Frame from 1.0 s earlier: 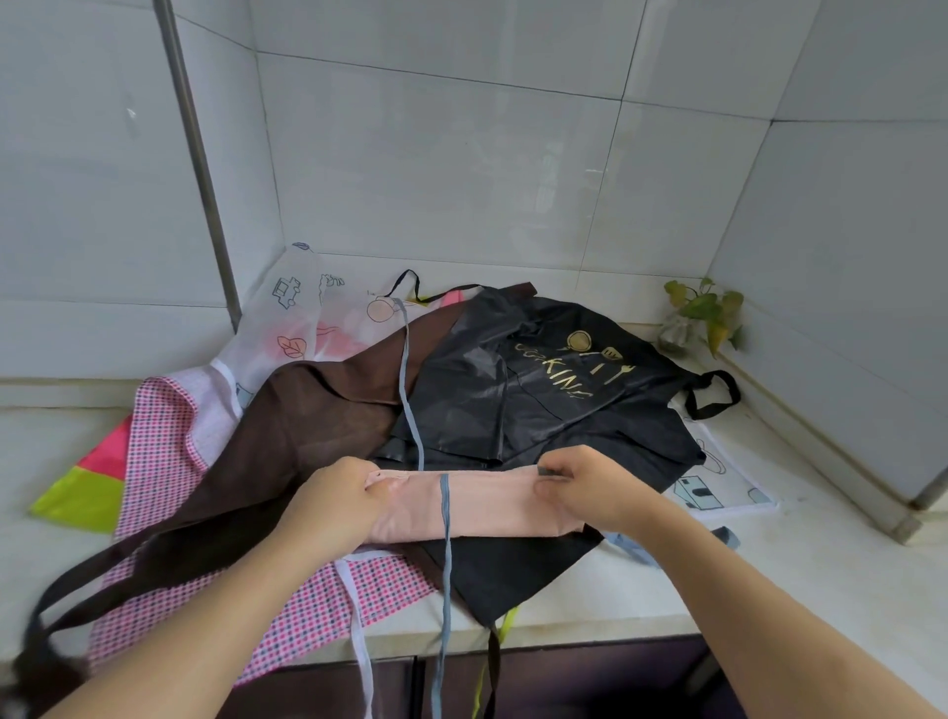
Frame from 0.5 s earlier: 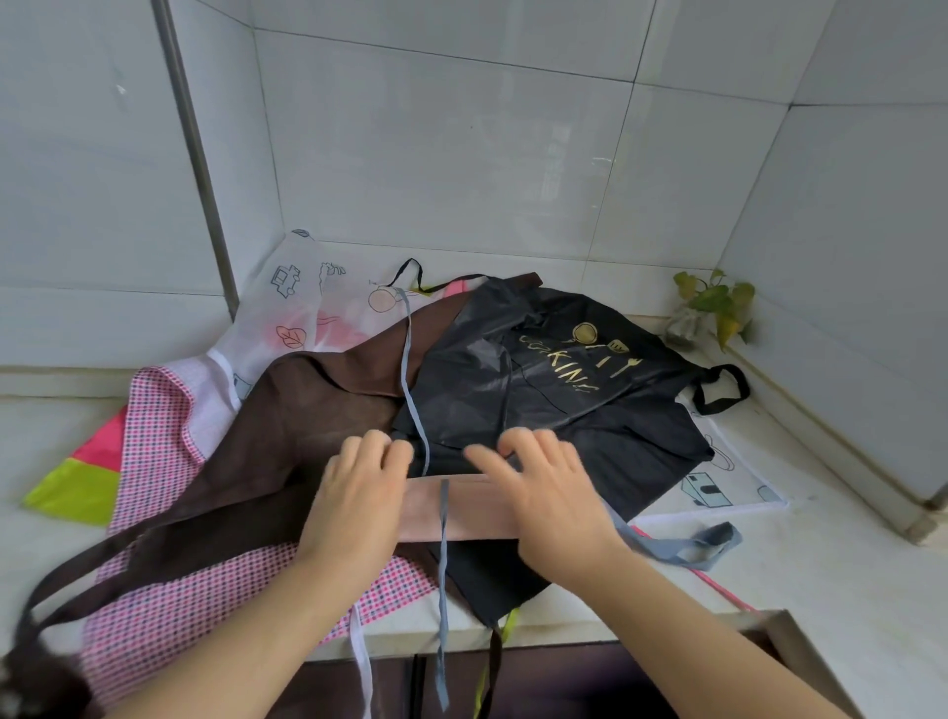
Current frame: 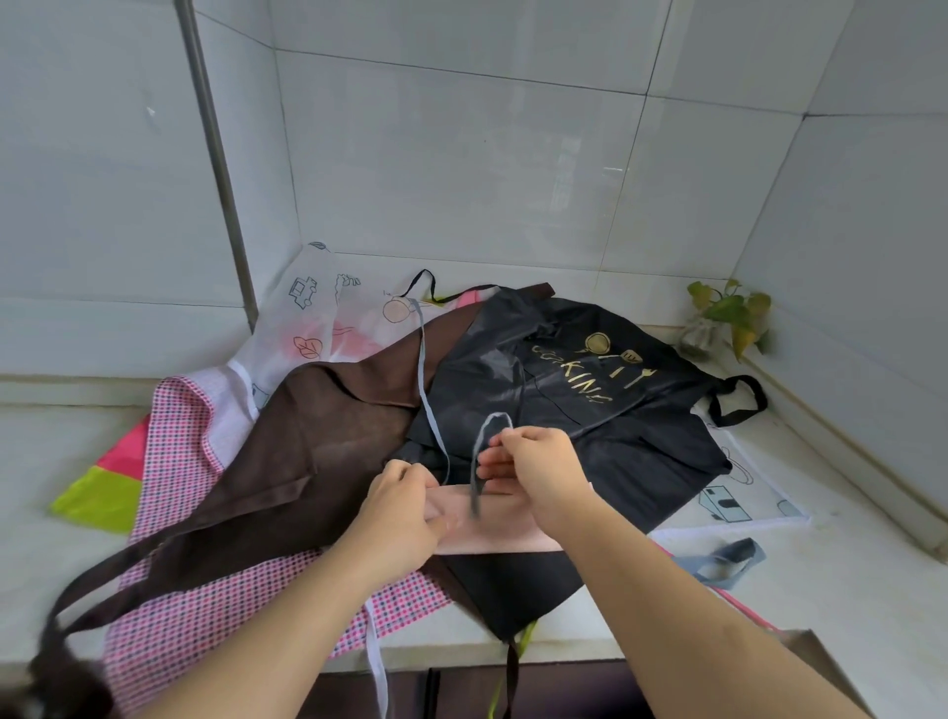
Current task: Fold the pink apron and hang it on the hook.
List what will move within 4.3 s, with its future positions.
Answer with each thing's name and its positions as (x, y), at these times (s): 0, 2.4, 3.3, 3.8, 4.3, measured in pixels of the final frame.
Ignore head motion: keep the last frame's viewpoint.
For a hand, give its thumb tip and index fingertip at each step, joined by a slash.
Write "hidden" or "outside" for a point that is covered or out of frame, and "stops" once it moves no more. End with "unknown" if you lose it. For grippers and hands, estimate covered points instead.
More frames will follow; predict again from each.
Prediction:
pink apron with blue straps: (486, 522) (484, 477) (534, 590) (519, 567) (478, 521)
left hand: (446, 510)/(440, 478) (451, 675)/(449, 650) (514, 557)/(546, 563) (530, 565)/(523, 513) (458, 510)/(431, 541)
right hand: (505, 438)/(491, 445) (499, 457)/(501, 454) (510, 527)/(513, 531) (505, 512)/(509, 506) (648, 559)/(607, 553)

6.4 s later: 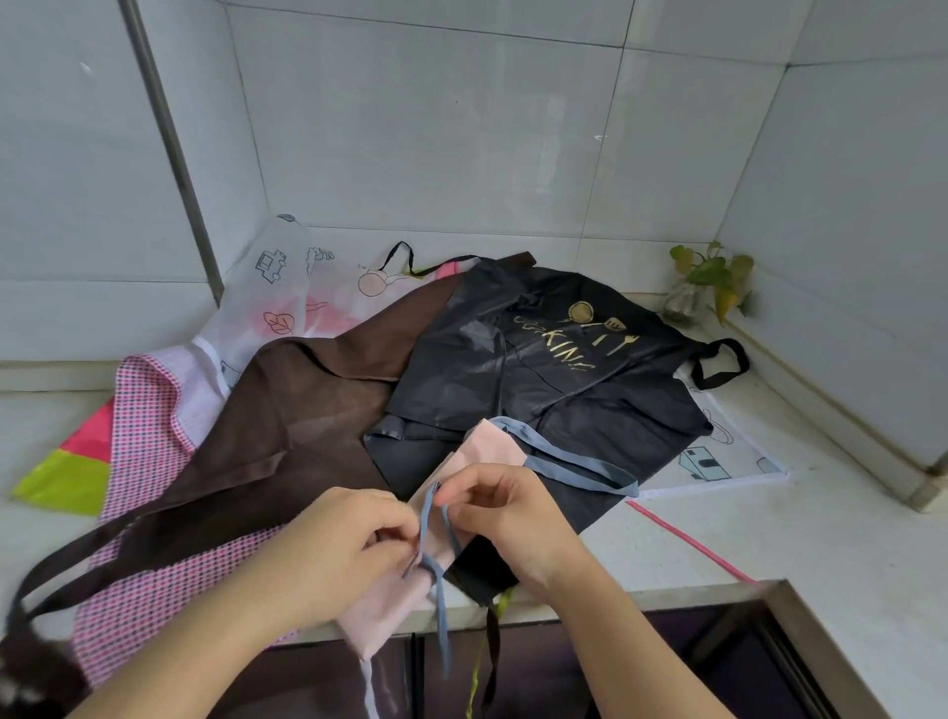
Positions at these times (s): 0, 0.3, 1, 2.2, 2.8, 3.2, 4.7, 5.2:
pink apron with blue straps: (431, 540) (427, 541) (434, 565) (435, 544) (433, 532) (434, 524) (434, 560) (437, 555)
left hand: (400, 547)/(408, 564) (400, 462)/(414, 464) (458, 506)/(472, 532) (449, 504)/(468, 501) (437, 490)/(444, 510) (397, 483)/(397, 520) (473, 501)/(477, 527) (456, 495)/(469, 527)
right hand: (454, 512)/(438, 505) (453, 497)/(454, 478) (460, 487)/(454, 459) (459, 538)/(460, 526) (478, 488)/(487, 519) (538, 469)/(531, 492) (483, 499)/(501, 526) (494, 481)/(496, 446)

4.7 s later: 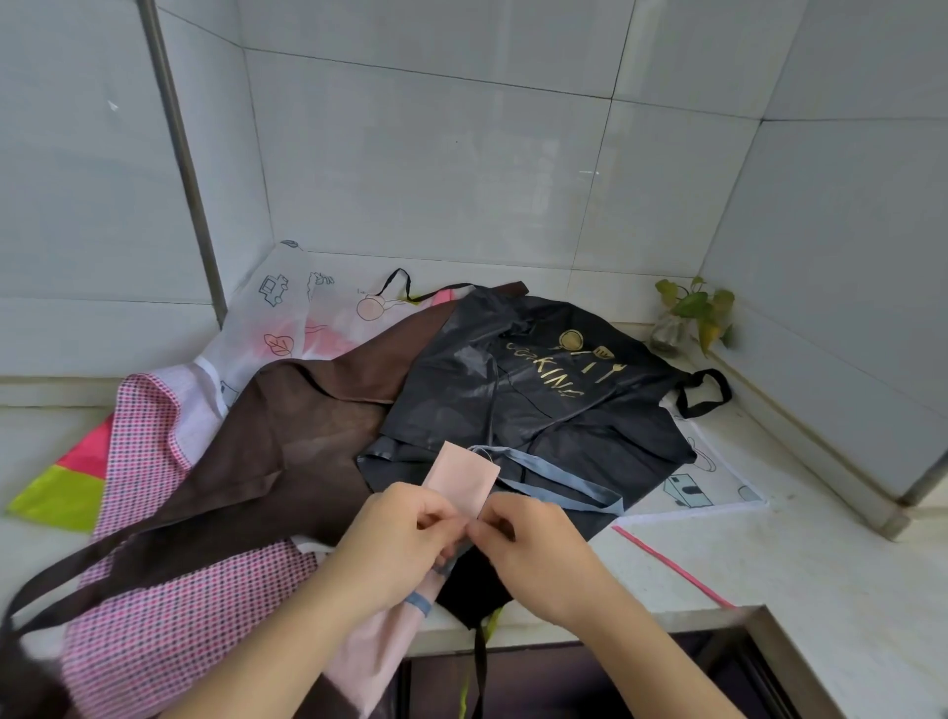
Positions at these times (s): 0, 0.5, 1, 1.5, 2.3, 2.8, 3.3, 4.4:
pink apron with blue straps: (425, 581) (427, 576) (420, 576) (417, 579) (429, 580) (427, 555) (424, 565) (441, 504)
left hand: (464, 523)/(468, 549) (448, 517)/(459, 549) (449, 511)/(446, 556) (448, 524)/(454, 549) (440, 542)/(439, 542) (450, 554)/(438, 519) (414, 527)/(393, 539) (455, 545)/(456, 493)
right hand: (474, 521)/(490, 548) (485, 504)/(487, 469) (466, 543)/(446, 529) (466, 547)/(467, 539) (456, 547)/(446, 551) (463, 538)/(450, 546) (478, 535)/(489, 559) (484, 465)/(458, 485)

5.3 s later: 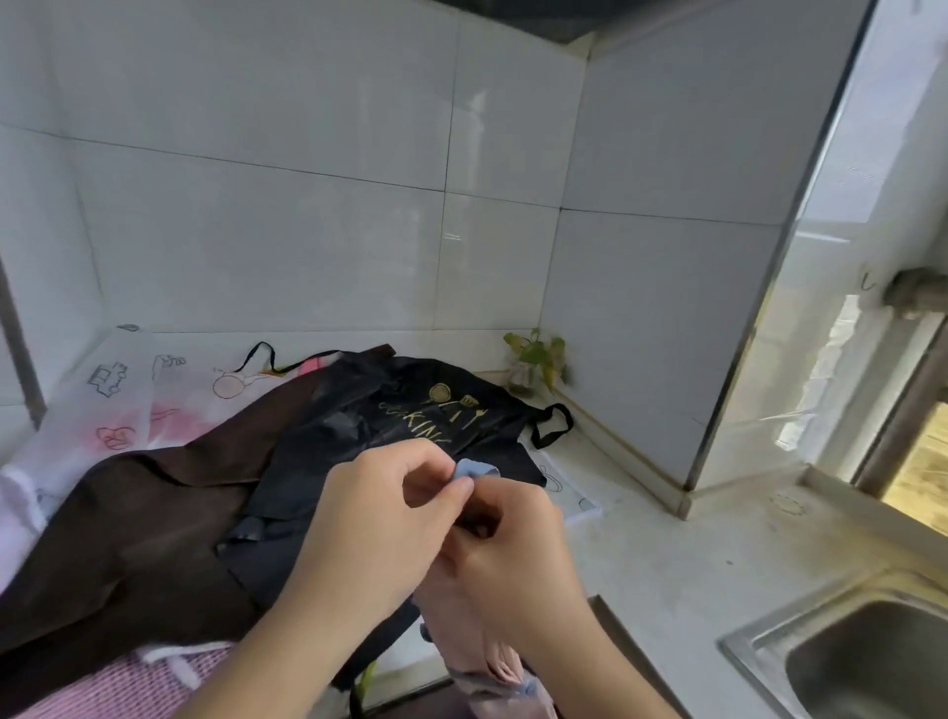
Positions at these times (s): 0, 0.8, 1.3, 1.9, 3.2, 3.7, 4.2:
pink apron with blue straps: (467, 645) outside (874, 439) (855, 403) (898, 463) (870, 470) (848, 475)
left hand: (467, 480)/(463, 490) (668, 420)/(672, 451) (902, 212)/(902, 234) (852, 312)/(849, 310) (632, 457)/(651, 466) unknown
right hand: (435, 532)/(433, 548) (866, 450)/(869, 480) outside (895, 287)/(883, 281) (896, 487)/(902, 484) unknown

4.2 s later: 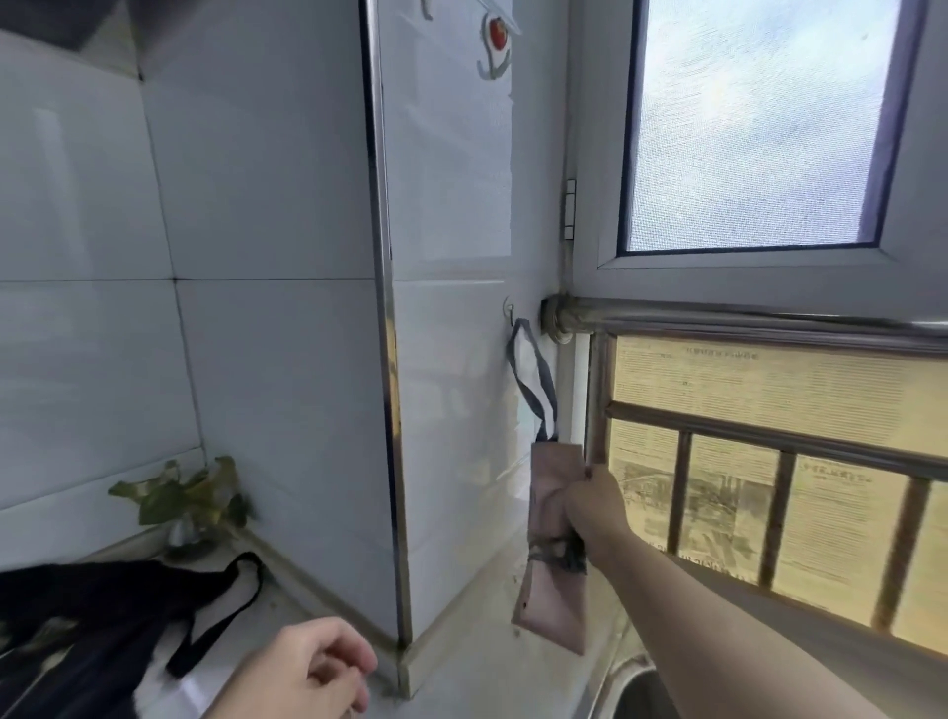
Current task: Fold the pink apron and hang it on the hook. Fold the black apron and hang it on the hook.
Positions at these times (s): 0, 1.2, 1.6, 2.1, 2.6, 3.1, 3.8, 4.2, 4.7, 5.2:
pink apron with blue straps: (554, 546) (454, 684) (495, 601) (535, 361) (539, 282) (525, 327) (514, 339) hidden hidden hidden
black apron with gold COOKING print: (67, 645) (67, 645) (67, 645) (67, 645) (67, 645) (67, 645) (67, 645) (67, 645) outside outside
left hand: (354, 691)/(361, 699) (453, 543)/(485, 458) (445, 390)/(471, 413) (469, 119)/(486, 102) (519, 35)/(509, 45) (489, 180)/(495, 162) outside unknown
right hand: (572, 502)/(574, 481) (463, 468)/(449, 496) (486, 406)/(469, 426) (575, 173)/(588, 148) (544, 83)/(535, 60) (518, 197)/(515, 173) (269, 716)/(244, 704) unknown

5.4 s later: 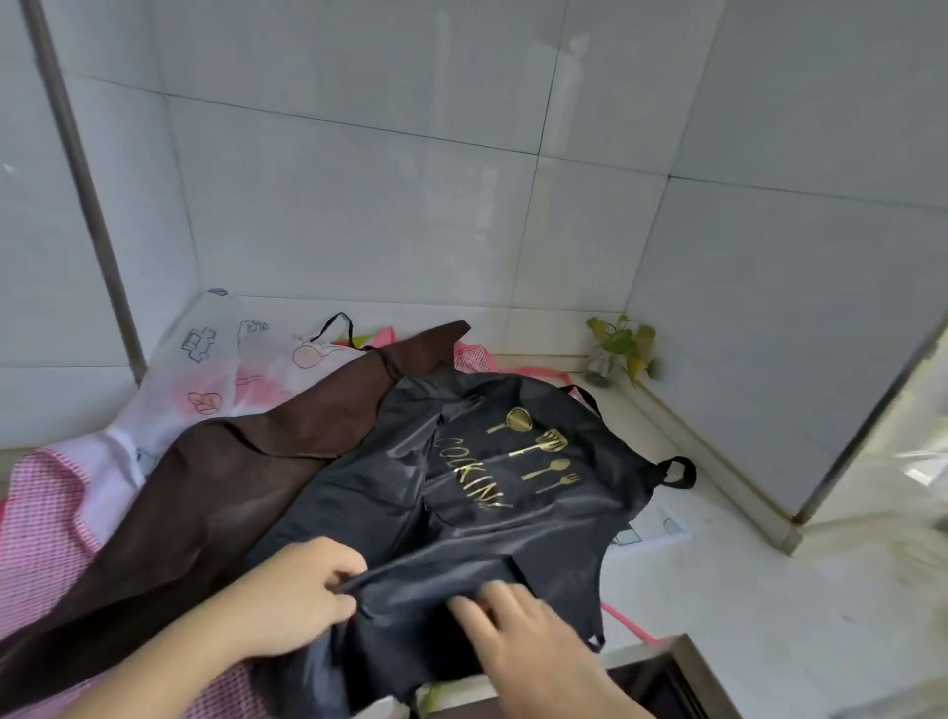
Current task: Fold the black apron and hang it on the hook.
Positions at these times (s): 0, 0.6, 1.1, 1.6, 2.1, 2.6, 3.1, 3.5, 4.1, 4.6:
black apron with gold COOKING print: (452, 541) (436, 543) (438, 570) (409, 562) (376, 558) (410, 542) (370, 551) (336, 552) (399, 516) (366, 502)
left hand: (350, 609)/(350, 606) (322, 555)/(342, 568) (350, 694)/(336, 706) (392, 445)/(391, 492) (350, 438)/(384, 445) (369, 402)/(389, 483) (347, 415)/(364, 393) (308, 404)/(337, 408) (385, 397)/(345, 335) (303, 270)/(291, 337)
right hand: (481, 668)/(462, 620) (528, 518)/(529, 547) (506, 492)/(511, 497) (436, 484)/(429, 440) (407, 452)/(411, 389) (464, 378)/(454, 391) (369, 359)/(342, 335) (356, 558)/(338, 474) (329, 283)/(338, 294) (348, 490)/(360, 381)

